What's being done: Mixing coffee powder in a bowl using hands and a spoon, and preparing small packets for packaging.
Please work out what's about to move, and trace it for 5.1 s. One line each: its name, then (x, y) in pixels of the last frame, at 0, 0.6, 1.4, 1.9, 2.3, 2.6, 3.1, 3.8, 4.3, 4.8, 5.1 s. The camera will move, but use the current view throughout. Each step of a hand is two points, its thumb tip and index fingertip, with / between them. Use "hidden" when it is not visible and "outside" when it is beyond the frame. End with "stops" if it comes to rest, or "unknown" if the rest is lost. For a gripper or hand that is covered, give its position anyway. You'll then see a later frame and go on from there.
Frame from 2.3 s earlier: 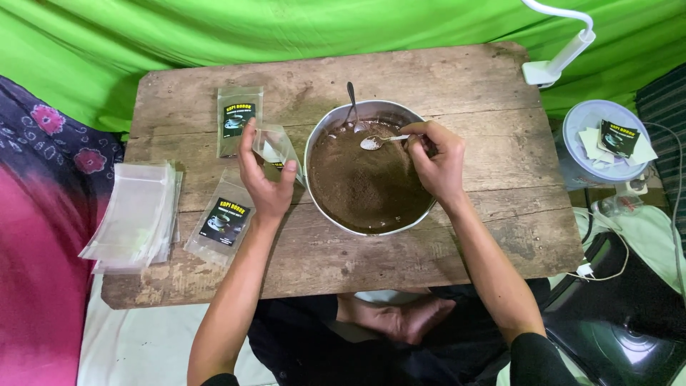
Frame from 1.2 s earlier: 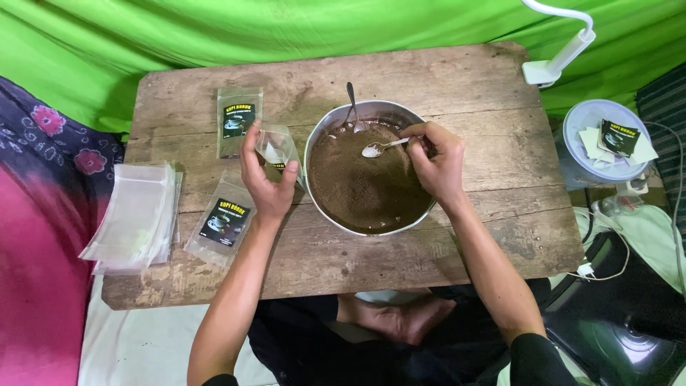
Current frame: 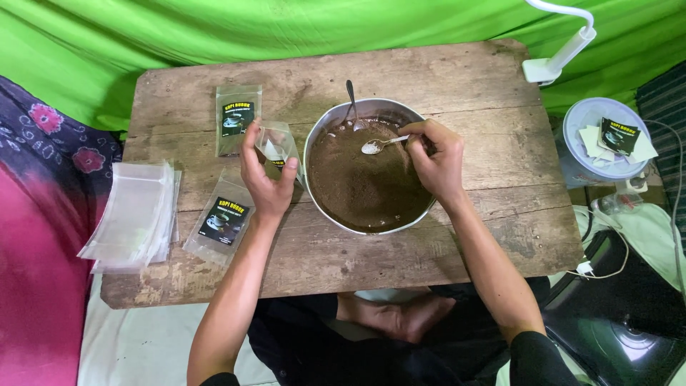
clear pouch with black label: (278, 149) (279, 150) (281, 152) (281, 151) (282, 151) (282, 152) (282, 153) (284, 153) (286, 155) (291, 157) (295, 159)
left hand: (295, 157)/(258, 122) (297, 157)/(259, 121) (299, 158)/(263, 123) (301, 158)/(265, 122) (300, 159)/(265, 121) (301, 159)/(265, 122) (300, 159)/(264, 123) (300, 158)/(268, 123) (303, 161)/(273, 123) (308, 167)/(279, 125) (313, 169)/(284, 124)

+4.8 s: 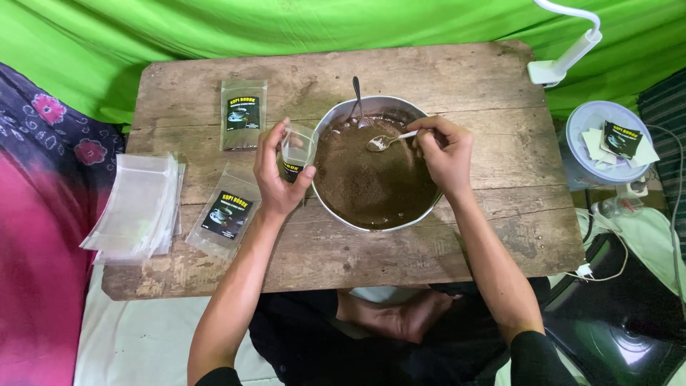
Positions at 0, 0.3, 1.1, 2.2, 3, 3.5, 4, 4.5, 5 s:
small metal spoon: (393, 139) (385, 129) (327, 143) (378, 130) (380, 132) (387, 139) (390, 134) (390, 134) (402, 132)
left hand: (314, 163)/(286, 120) (319, 165)/(291, 120) (324, 173)/(296, 123) stops
right hand: (423, 134)/(409, 129) (418, 126)/(408, 118) (361, 150)/(343, 142) (404, 133)/(394, 127) (408, 133)/(395, 128) (407, 137)/(396, 135) (413, 132)/(400, 128) (413, 131)/(401, 126) (425, 130)/(414, 130)

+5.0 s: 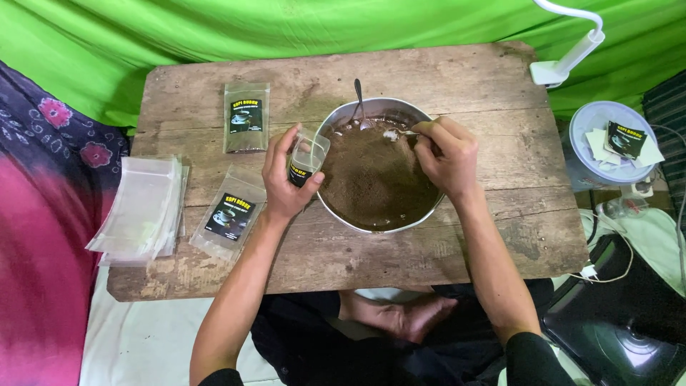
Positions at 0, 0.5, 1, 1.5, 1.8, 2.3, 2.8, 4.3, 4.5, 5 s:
small metal spoon: (402, 133) (401, 154) (401, 152) (405, 146) (409, 141) (403, 142) (402, 141) (340, 142) (327, 151) (332, 149)
right hand: (424, 131)/(413, 131) (413, 143)/(406, 144) (409, 151)/(403, 148) (417, 137)/(410, 134) (427, 127)/(421, 125) (429, 125)/(423, 123) (430, 124)/(421, 122) (363, 144)/(356, 136) (352, 159)/(342, 153) (364, 155)/(352, 141)

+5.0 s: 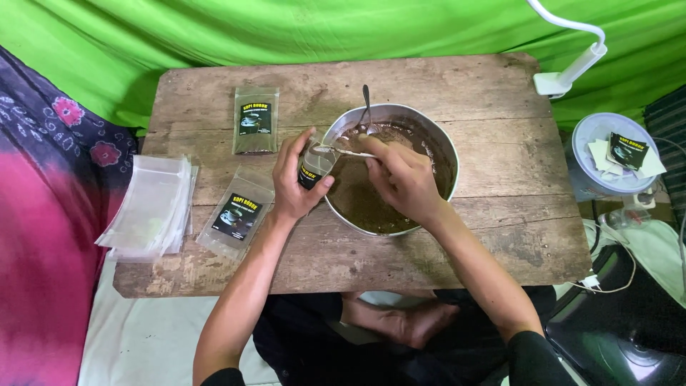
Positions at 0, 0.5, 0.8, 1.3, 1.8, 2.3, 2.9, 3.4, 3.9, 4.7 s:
small metal spoon: (342, 151) (374, 135) (395, 132) (398, 138) (397, 146) (394, 150) (395, 150) (399, 151) (401, 153) (407, 147)
left hand: (337, 177)/(314, 129) (336, 176)/(313, 129) (334, 174)/(311, 129) (329, 177)/(295, 123) (327, 172)/(302, 128) stops
right hand: (372, 158)/(361, 144) (402, 142)/(395, 130) (423, 135)/(415, 129) (424, 136)/(412, 132) (422, 142)/(411, 141) (416, 147)/(407, 143) (419, 146)/(409, 141) (423, 145)/(412, 142) (419, 148)/(409, 148) (428, 142)/(417, 138)

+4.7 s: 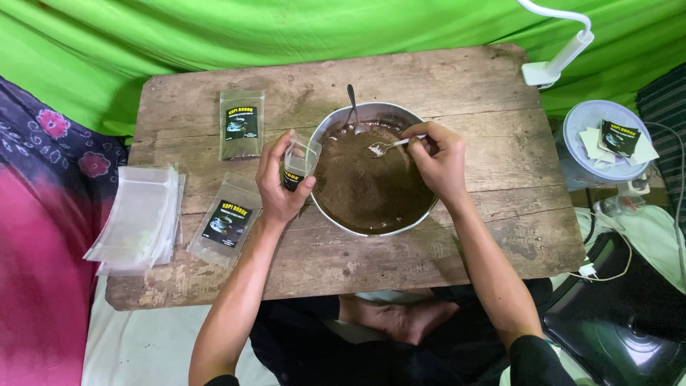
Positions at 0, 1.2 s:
small metal spoon: (393, 145) (327, 156)
right hand: (414, 139)/(403, 135) (357, 160)/(341, 151)

